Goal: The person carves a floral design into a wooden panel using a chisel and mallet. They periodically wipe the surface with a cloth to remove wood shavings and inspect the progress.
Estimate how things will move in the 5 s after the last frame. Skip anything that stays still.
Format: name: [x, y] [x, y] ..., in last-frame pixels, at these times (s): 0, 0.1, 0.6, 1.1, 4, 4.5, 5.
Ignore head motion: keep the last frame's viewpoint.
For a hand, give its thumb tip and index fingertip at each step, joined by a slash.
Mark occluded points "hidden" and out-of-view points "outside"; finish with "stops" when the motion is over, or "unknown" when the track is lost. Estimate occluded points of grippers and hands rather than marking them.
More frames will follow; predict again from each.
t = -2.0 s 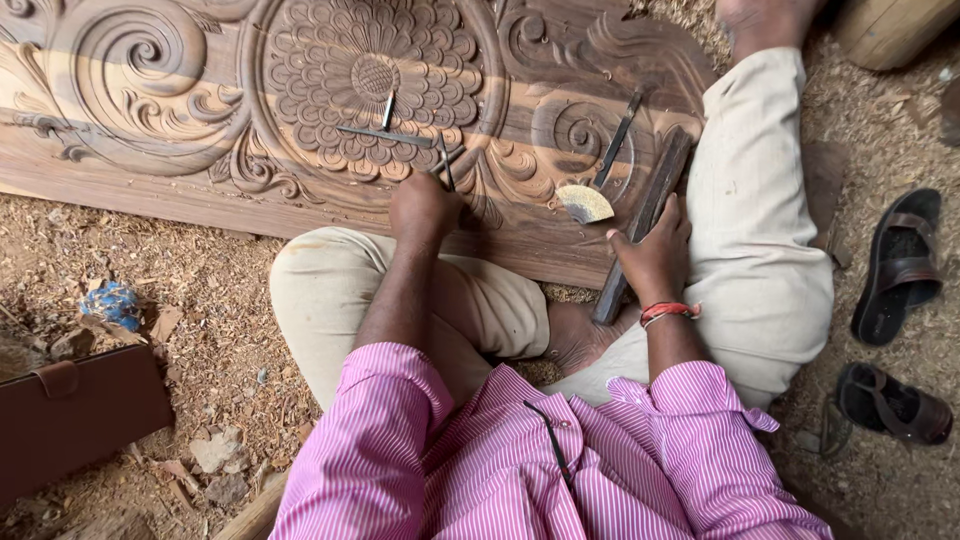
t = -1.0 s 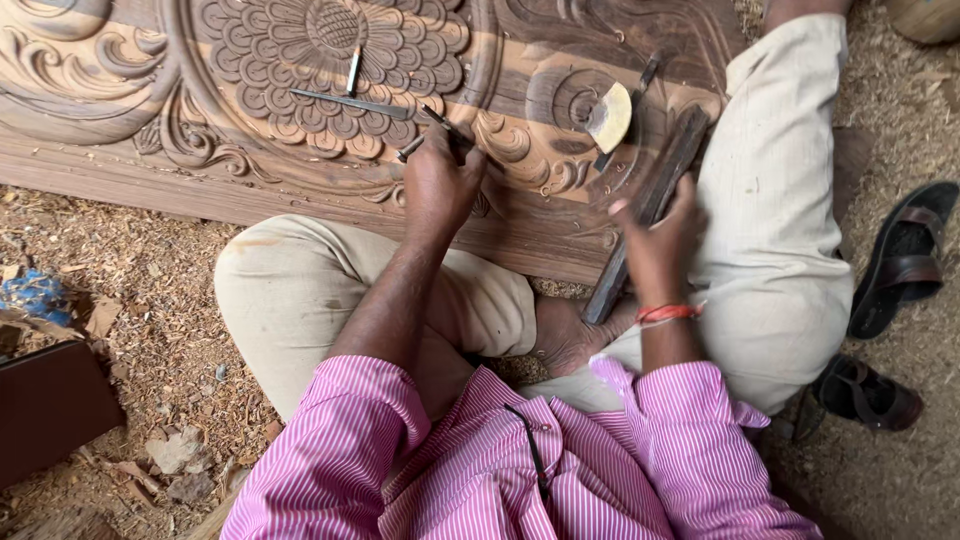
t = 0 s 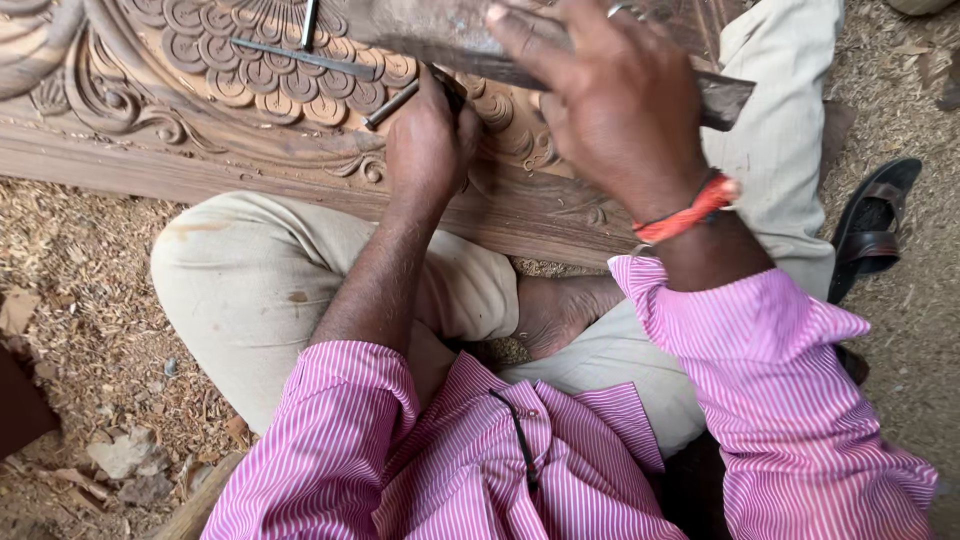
dark wooden mallet bar: [533, 52] [525, 52] [510, 41] [539, 27] hidden hidden [450, 83]
thin steel carving chisel: [446, 83] [444, 77] [448, 83] [445, 78] [452, 128] [437, 123] [447, 138]
left hand: [462, 111]/[418, 60] [462, 111]/[429, 71] [457, 110]/[437, 81] [459, 110]/[438, 84] [474, 126]/[466, 151] [469, 125]/[458, 140] [475, 129]/[470, 154]
right hand: [547, 84]/[498, 7] [536, 88]/[502, 3] [541, 81]/[499, 16] [555, 59]/[539, 20] unknown

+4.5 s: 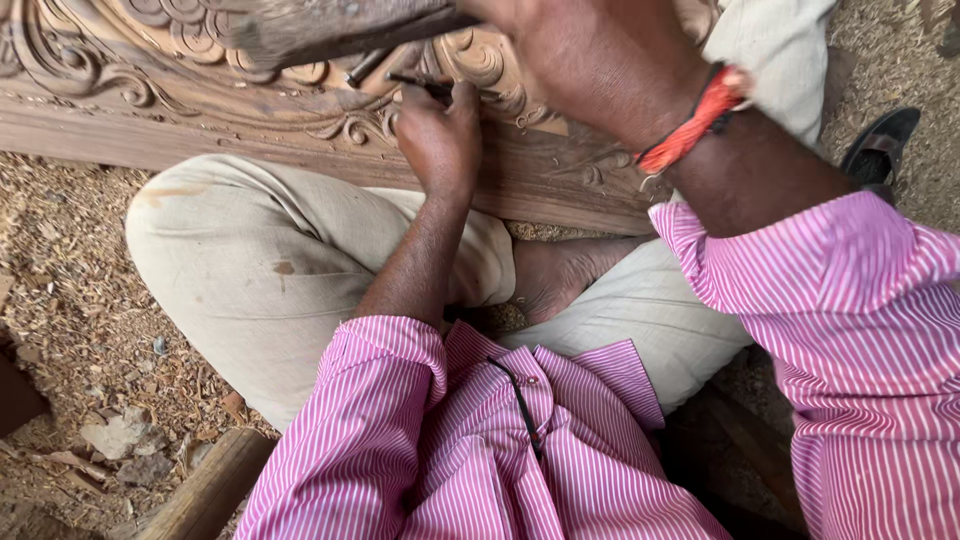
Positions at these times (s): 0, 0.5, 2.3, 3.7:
dark wooden mallet bar: hidden [435, 40] [413, 84] [474, 124]
thin steel carving chisel: [425, 84] [436, 101] [440, 124] hidden
left hand: [460, 85]/[448, 103] [467, 90]/[462, 117] [471, 106]/[477, 103] [486, 116]/[490, 108]

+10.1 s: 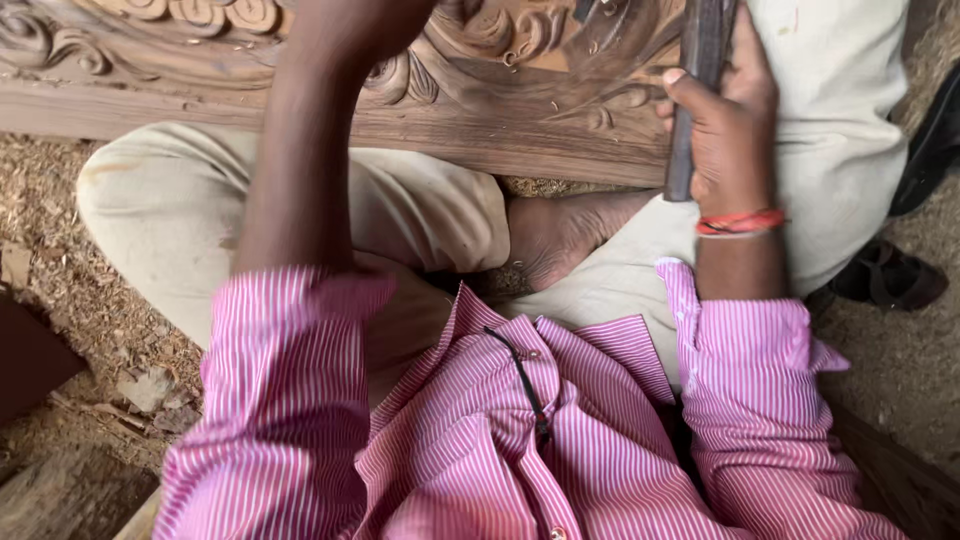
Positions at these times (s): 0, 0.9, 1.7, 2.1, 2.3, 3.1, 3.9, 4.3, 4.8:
dark wooden mallet bar: [701, 67] outside stops
thin steel carving chisel: hidden [361, 9] outside [382, 1] outside outside outside outside [432, 6]
fan-shaped yellow sanding piece: hidden outside hidden hidden hidden hidden [508, 19] [637, 35] [545, 157]
left hand: outside [372, 58]/[358, 76] [376, 37]/[360, 67] [377, 29]/[367, 62] [380, 36]/[366, 59] [384, 40]/[365, 55] [399, 23]/[363, 14] [397, 15]/[392, 16] outside
right hand: [672, 80]/outside outside [474, 26]/[459, 14] [479, 6]/[461, 5] [479, 0]/[476, 5] [455, 6]/outside [467, 44]/[470, 16] [600, 72]/[615, 40] [652, 36]/outside

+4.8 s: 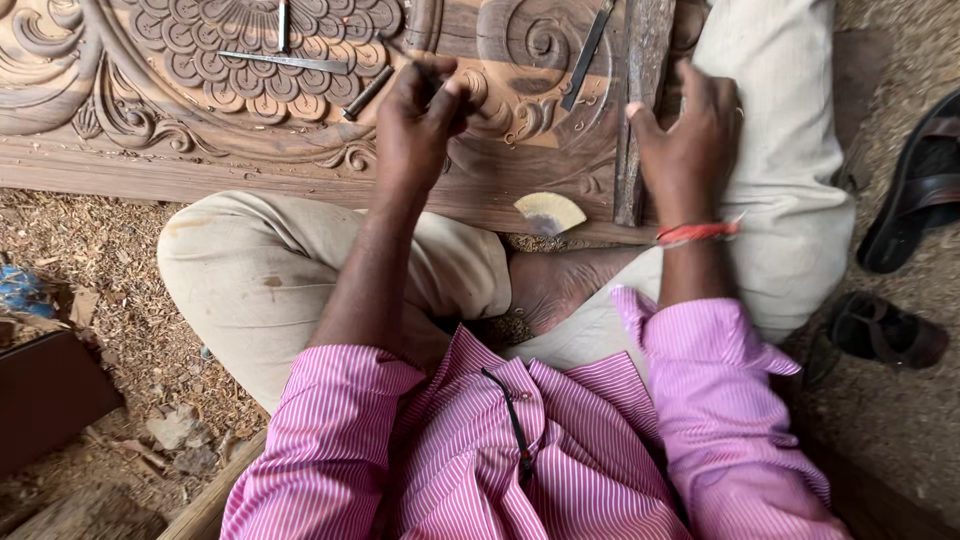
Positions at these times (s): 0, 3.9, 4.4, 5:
dark wooden mallet bar: [642, 83] hidden hidden [651, 31]
thin steel carving chisel: [447, 90] hidden [510, 77] [512, 14]

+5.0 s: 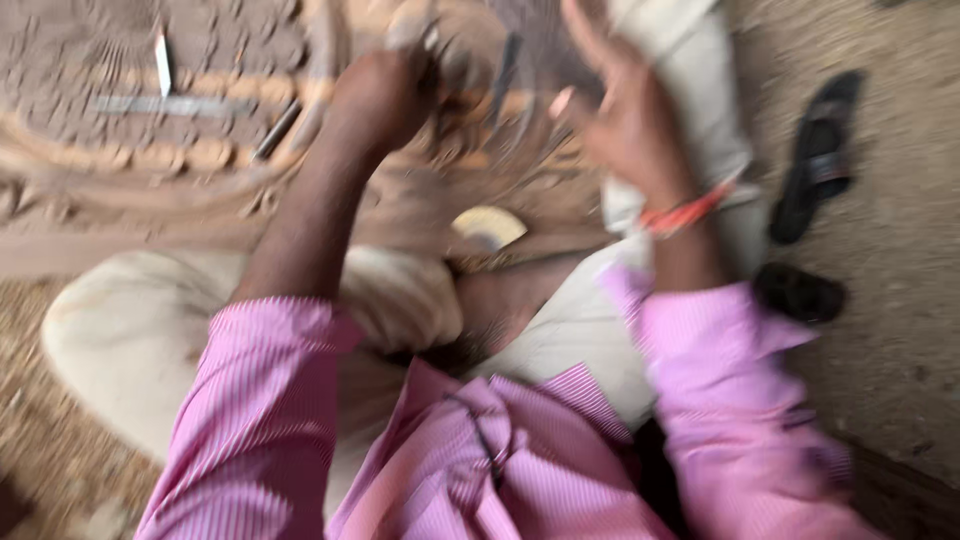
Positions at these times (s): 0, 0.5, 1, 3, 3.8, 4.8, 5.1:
dark wooden mallet bar: [567, 52] [559, 104] [505, 137] [604, 76] hidden [635, 104] [630, 118]
thin steel carving chisel: [430, 45] hidden hidden [454, 81] [465, 88] [481, 95] [483, 99]
left hand: [439, 79]/[416, 75] [450, 21]/[431, 35] unknown
right hand: [562, 108]/[585, 41] [590, 124]/[637, 65] [597, 137]/[636, 91] [584, 99]/[627, 81] [609, 110]/[625, 84] [602, 123]/[607, 74] [592, 135]/[609, 74]

